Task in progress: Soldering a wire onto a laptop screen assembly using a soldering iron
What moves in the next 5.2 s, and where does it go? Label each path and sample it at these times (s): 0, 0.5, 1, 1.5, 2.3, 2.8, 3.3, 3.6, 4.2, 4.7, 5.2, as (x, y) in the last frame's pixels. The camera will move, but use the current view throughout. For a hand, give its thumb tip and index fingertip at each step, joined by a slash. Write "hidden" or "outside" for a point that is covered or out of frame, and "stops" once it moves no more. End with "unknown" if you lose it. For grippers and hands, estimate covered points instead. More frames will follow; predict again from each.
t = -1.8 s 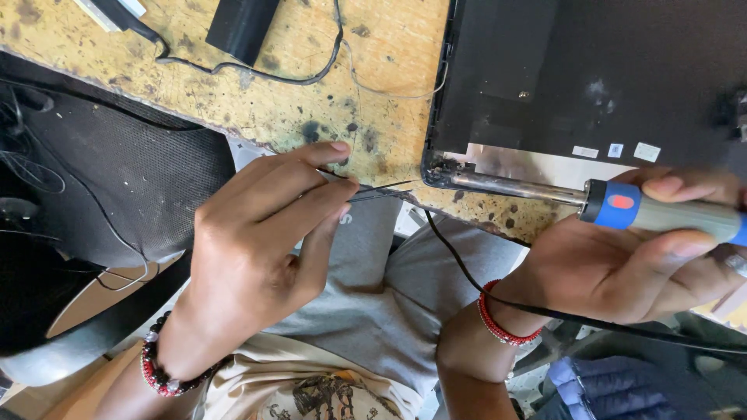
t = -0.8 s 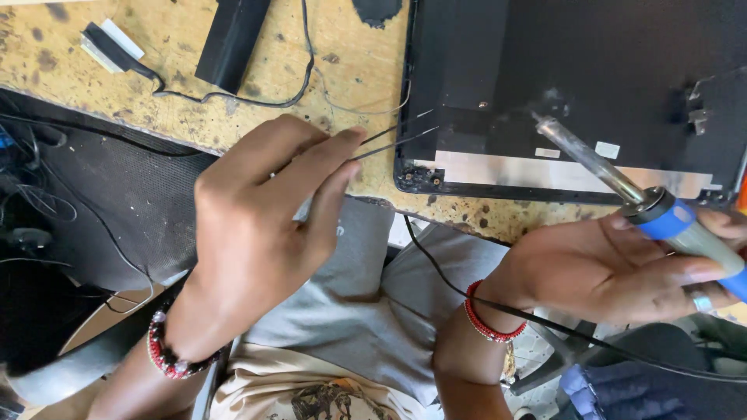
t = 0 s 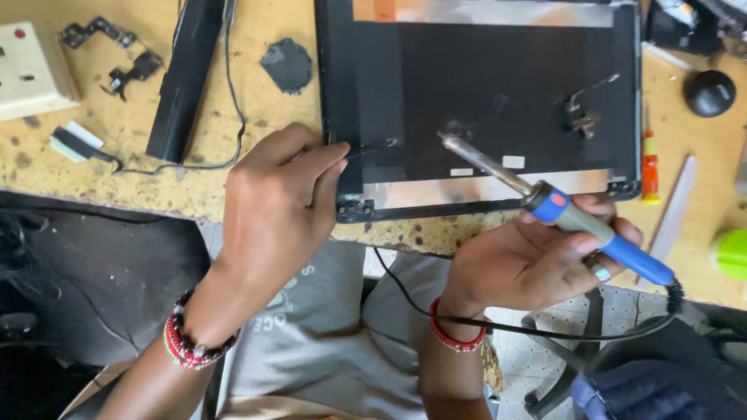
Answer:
blue and grey soldering iron: (563, 212) (568, 209) (550, 207) (482, 207) (475, 217) (476, 220) (478, 217) (482, 218) (477, 216) stops
black tweezers: (341, 157) (331, 158) (350, 280) (363, 270) (358, 269) stops
tiny metal screw insert: (392, 142) (375, 135) (376, 232) (373, 207) (368, 205) (369, 205) (370, 204) (371, 204) hidden hidden hidden
left hand: (331, 157)/(348, 149) (311, 165)/(323, 156) (345, 291)/(356, 291) (357, 276)/(369, 276) (352, 270)/(366, 268) stops
right hand: (585, 245)/(625, 227) (600, 242)/(635, 224) (587, 237)/(621, 219) (518, 229)/(551, 200) (510, 240)/(543, 209) (513, 242)/(545, 205) (510, 234)/(549, 200) (516, 241)/(556, 198) (510, 236)/(549, 193) stops

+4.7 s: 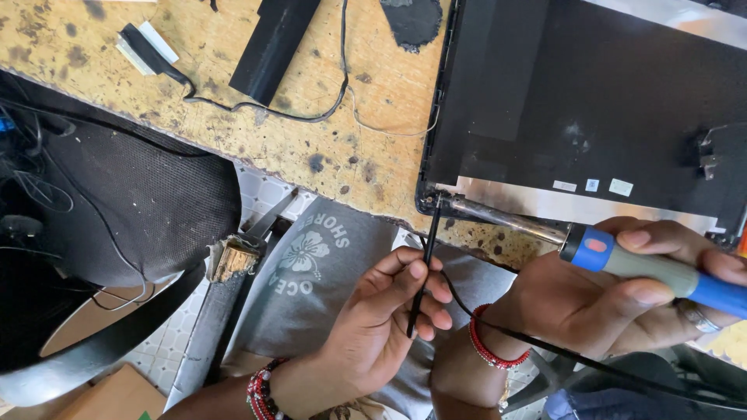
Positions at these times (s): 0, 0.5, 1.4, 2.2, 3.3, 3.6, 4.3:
blue and grey soldering iron: (610, 254) (611, 255) (630, 263) (661, 266) (661, 268) (651, 267) (651, 269)
left hand: (419, 268)/(434, 269) (420, 268)/(431, 269) (417, 270)/(430, 270) (410, 261)/(422, 256) (429, 266)/(439, 266) (429, 269)/(441, 269) (430, 271)/(443, 271)
right hand: (650, 288)/(726, 256) (652, 288)/(726, 255) (670, 290)/(728, 267) (693, 293)/(741, 271) (685, 289)/outside (683, 292)/(743, 271) (682, 299)/outside

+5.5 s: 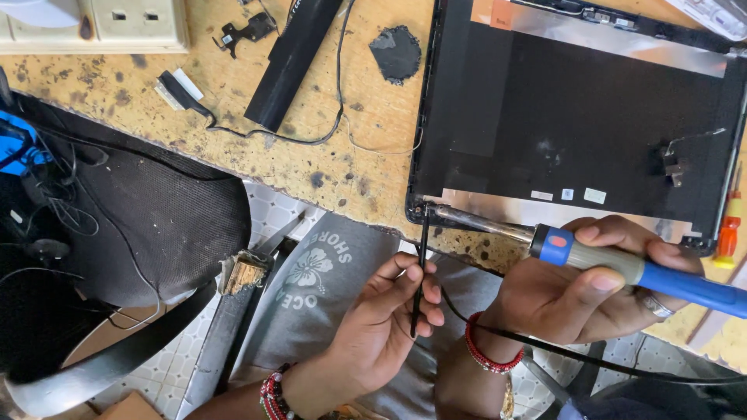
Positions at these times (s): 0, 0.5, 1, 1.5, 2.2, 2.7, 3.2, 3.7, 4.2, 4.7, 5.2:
blue and grey soldering iron: (579, 251) (580, 255) (582, 254) (581, 252) (602, 258) (613, 262) (612, 269) (603, 264) stops
black tweezers: (420, 272) (419, 272) (416, 272) (416, 270) (406, 262) (408, 263) (411, 268) (419, 268) stops
left hand: (415, 273)/(425, 272) (415, 272)/(424, 272) (414, 271)/(423, 273) (411, 269)/(421, 269) (396, 273)/(409, 265) (401, 269)/(413, 263) (404, 270)/(416, 266) (417, 271)/(425, 268) stops
right hand: (613, 277)/(666, 254) (609, 273)/(668, 245) (610, 269)/(679, 245) (615, 265)/(668, 235) (631, 277)/(669, 257) (638, 279)/(676, 258) (639, 286)/(679, 267) (627, 277)/(676, 256) (629, 276)/(677, 255) stops

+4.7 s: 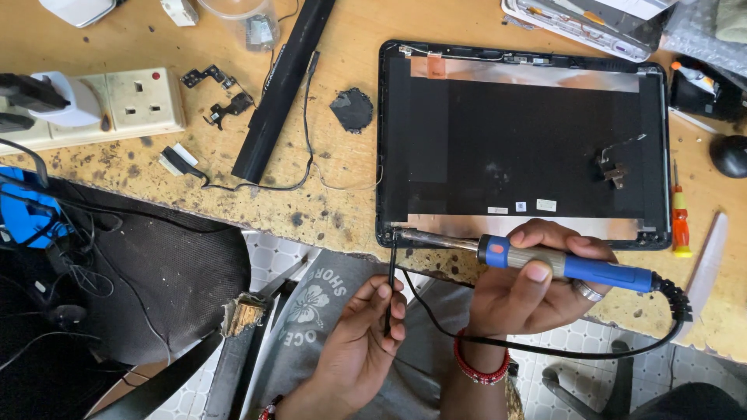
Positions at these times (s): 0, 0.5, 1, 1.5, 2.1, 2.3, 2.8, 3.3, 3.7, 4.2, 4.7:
blue and grey soldering iron: (523, 257) (521, 257) (520, 257) (522, 258) (522, 260) (522, 259) (520, 262) (520, 265) (519, 268) (517, 272) (511, 273)
black tweezers: (391, 286) (390, 286) (390, 286) (390, 286) (389, 286) (389, 286) (388, 287) (388, 288) (387, 288) (386, 293) (354, 299)
left hand: (386, 289)/(396, 288) (386, 288)/(395, 289) (386, 288)/(396, 287) (385, 288)/(395, 289) (385, 288)/(395, 288) (385, 289)/(395, 288) (385, 289)/(395, 288) (383, 290)/(392, 290) (381, 289)/(391, 291) (380, 297)/(388, 294) (356, 307)/(365, 304)
right hand: (539, 264)/(576, 245) (540, 264)/(573, 244) (537, 263)/(573, 246) (540, 266)/(575, 249) (540, 267)/(575, 248) (539, 269)/(575, 252) (538, 270)/(575, 258) (539, 275)/(575, 259) (540, 280)/(573, 266) (542, 288)/(574, 275) (536, 291)/(571, 278)

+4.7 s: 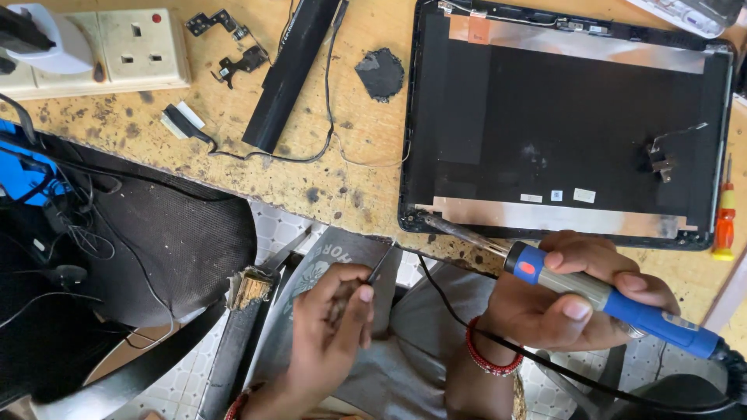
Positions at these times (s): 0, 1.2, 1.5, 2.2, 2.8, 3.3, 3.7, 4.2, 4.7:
black tweezers: (366, 283) (341, 218) (344, 216) stops
left hand: (369, 293)/(378, 289) (339, 228)/(373, 213) (342, 235)/(368, 218) (348, 232)/(363, 225) (343, 223)/(367, 218) (350, 229)/(369, 219) (350, 231)/(364, 226) (345, 223)/(366, 218) (343, 216)/(364, 215)

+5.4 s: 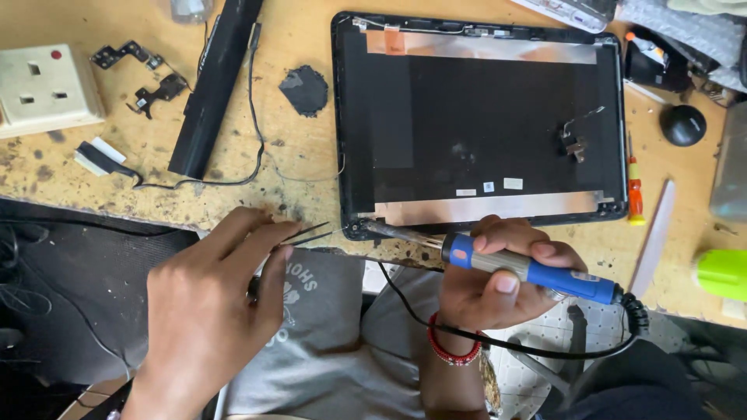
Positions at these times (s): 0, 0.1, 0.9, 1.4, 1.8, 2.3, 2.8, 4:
black tweezers: (278, 247) (276, 249) (300, 223) (299, 225) (298, 225) (308, 232) (291, 236) (300, 231)
left hand: (281, 246)/(299, 226) (281, 250)/(298, 227) (295, 228)/(305, 222) (294, 229)/(306, 222) (296, 228)/(306, 219) (299, 239)/(322, 214) (300, 242)/(325, 226) (306, 243)/(313, 242)
right hand: (507, 274)/(539, 254) (509, 274)/(540, 253) (513, 278)/(544, 258) (513, 278)/(547, 257) (515, 274)/(549, 255) (513, 284)/(553, 261) (510, 282)/(544, 261) (509, 275)/(543, 252)

